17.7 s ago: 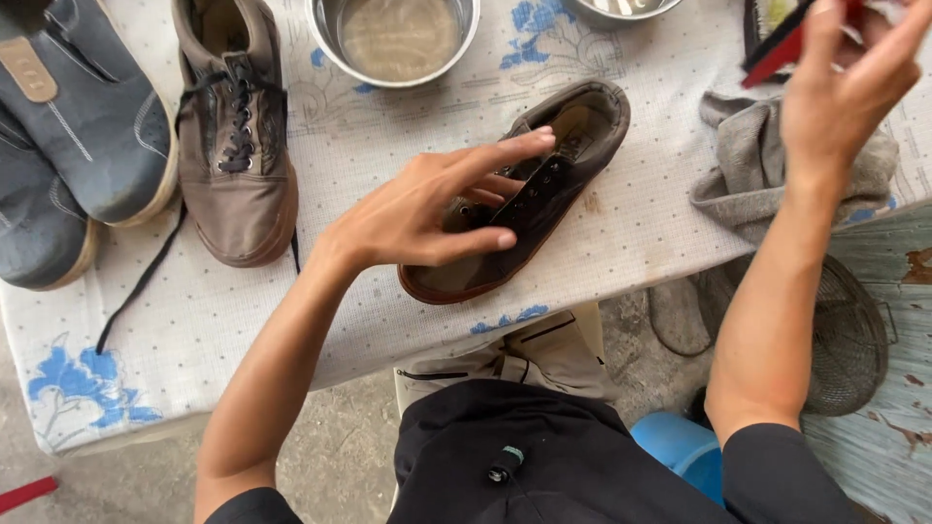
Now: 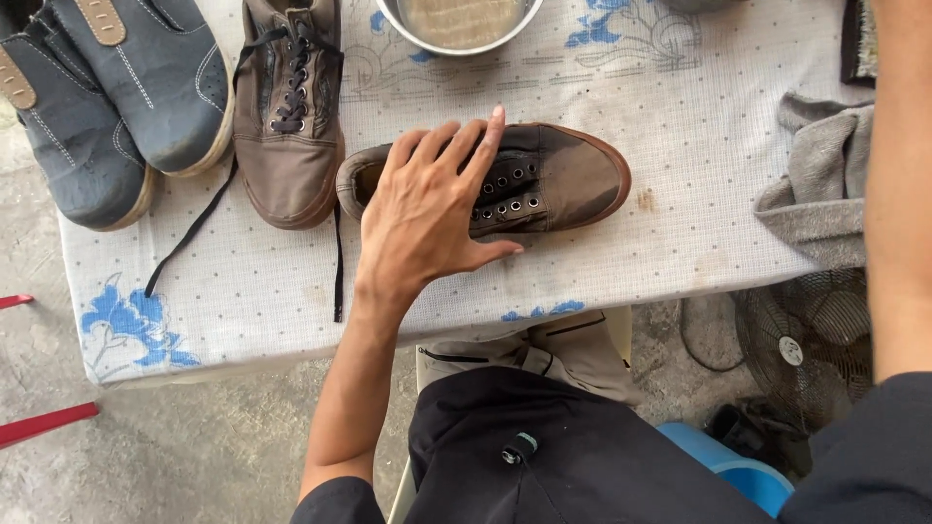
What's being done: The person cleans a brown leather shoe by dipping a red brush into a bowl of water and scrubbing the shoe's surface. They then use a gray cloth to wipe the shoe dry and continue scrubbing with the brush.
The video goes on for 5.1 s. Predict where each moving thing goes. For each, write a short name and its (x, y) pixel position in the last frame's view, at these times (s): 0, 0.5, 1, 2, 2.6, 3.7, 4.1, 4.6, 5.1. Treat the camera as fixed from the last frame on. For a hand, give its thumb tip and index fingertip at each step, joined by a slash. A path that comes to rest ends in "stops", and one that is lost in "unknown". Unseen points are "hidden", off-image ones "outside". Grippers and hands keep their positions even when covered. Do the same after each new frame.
brown leather shoe without laces: (488, 179) (481, 178) (482, 184) (478, 193) (486, 150) (490, 158) (496, 160) (499, 166) (503, 163)
red brush: hidden hidden hidden (570, 161) (581, 123) (609, 73) (637, 55) (635, 65) (644, 55)
left hand: (525, 254)/(498, 110) (511, 261)/(517, 115) (479, 249)/(506, 125) (521, 246)/(506, 123) (496, 207)/(499, 81) (498, 184)/(481, 81) (464, 144)/(461, 91) (456, 162)/(553, 125) (466, 143)/(533, 90)

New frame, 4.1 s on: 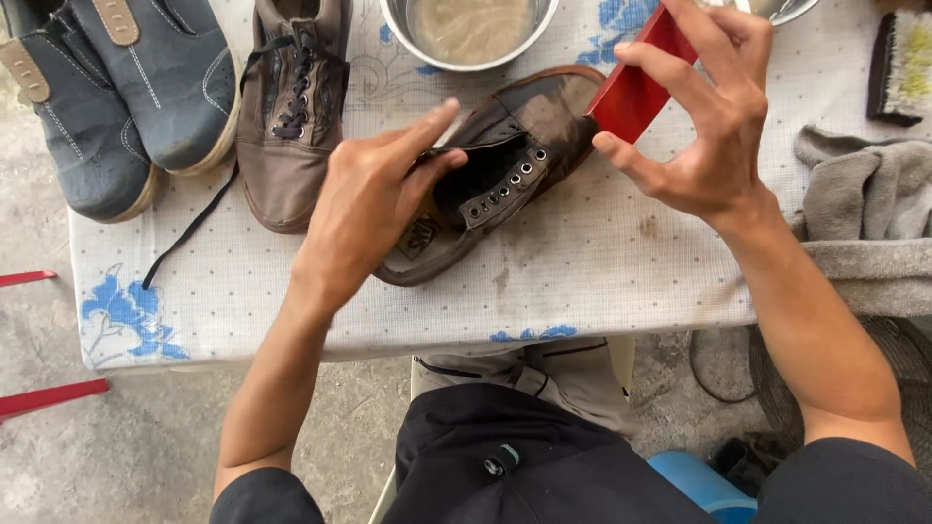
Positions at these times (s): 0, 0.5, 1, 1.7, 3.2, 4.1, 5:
brown leather shoe without laces: (492, 175) (492, 181) (500, 177) (489, 185) (512, 188) (510, 186) (483, 198)
red brush: (642, 76) (640, 85) (650, 76) (558, 84) (575, 81) (576, 91) (599, 82)
left hand: (461, 156)/(460, 103) (451, 175)/(547, 143) (465, 155)/(532, 106) (465, 132)/(498, 86) (470, 171)/(507, 140) (474, 169)/(498, 136) (489, 219)/(514, 194)
right hand: (593, 144)/(621, 54) (589, 154)/(614, 60) (605, 143)/(629, 45) (517, 116)/(543, 54) (536, 111)/(562, 59) (536, 117)/(565, 62) (543, 106)/(586, 62)

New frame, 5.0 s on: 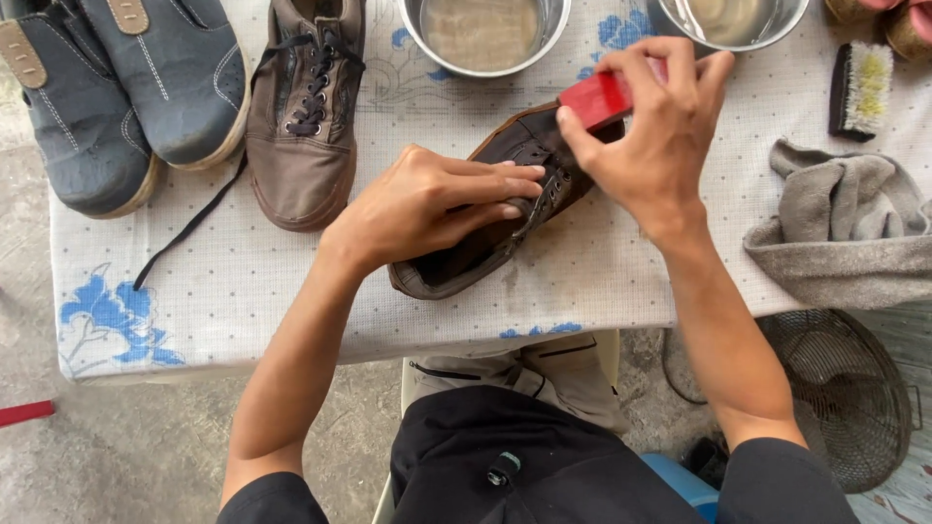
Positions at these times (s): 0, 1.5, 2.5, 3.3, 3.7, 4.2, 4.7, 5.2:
brown leather shoe without laces: (510, 196) (615, 236) (605, 226) (624, 226) (627, 223) (628, 222) (633, 217) (628, 214)
red brush: (609, 95) (566, 141) (545, 114) (562, 136) (577, 130) (590, 129) (583, 176) (560, 164)
left hand: (514, 216)/(539, 193) (685, 408)/(721, 292) (543, 249)/(487, 75) (547, 255)/(477, 82) (545, 256)/(479, 82) (548, 253)/(481, 83) (555, 251)/(488, 87) (555, 253)/(487, 90)
right hand: (556, 115)/(597, 77) (551, 208)/(546, 123) (525, 196)/(530, 111) (531, 179)/(557, 109) (535, 200)/(553, 125) (537, 180)/(579, 112) (578, 244)/(551, 162) (576, 236)/(535, 166)

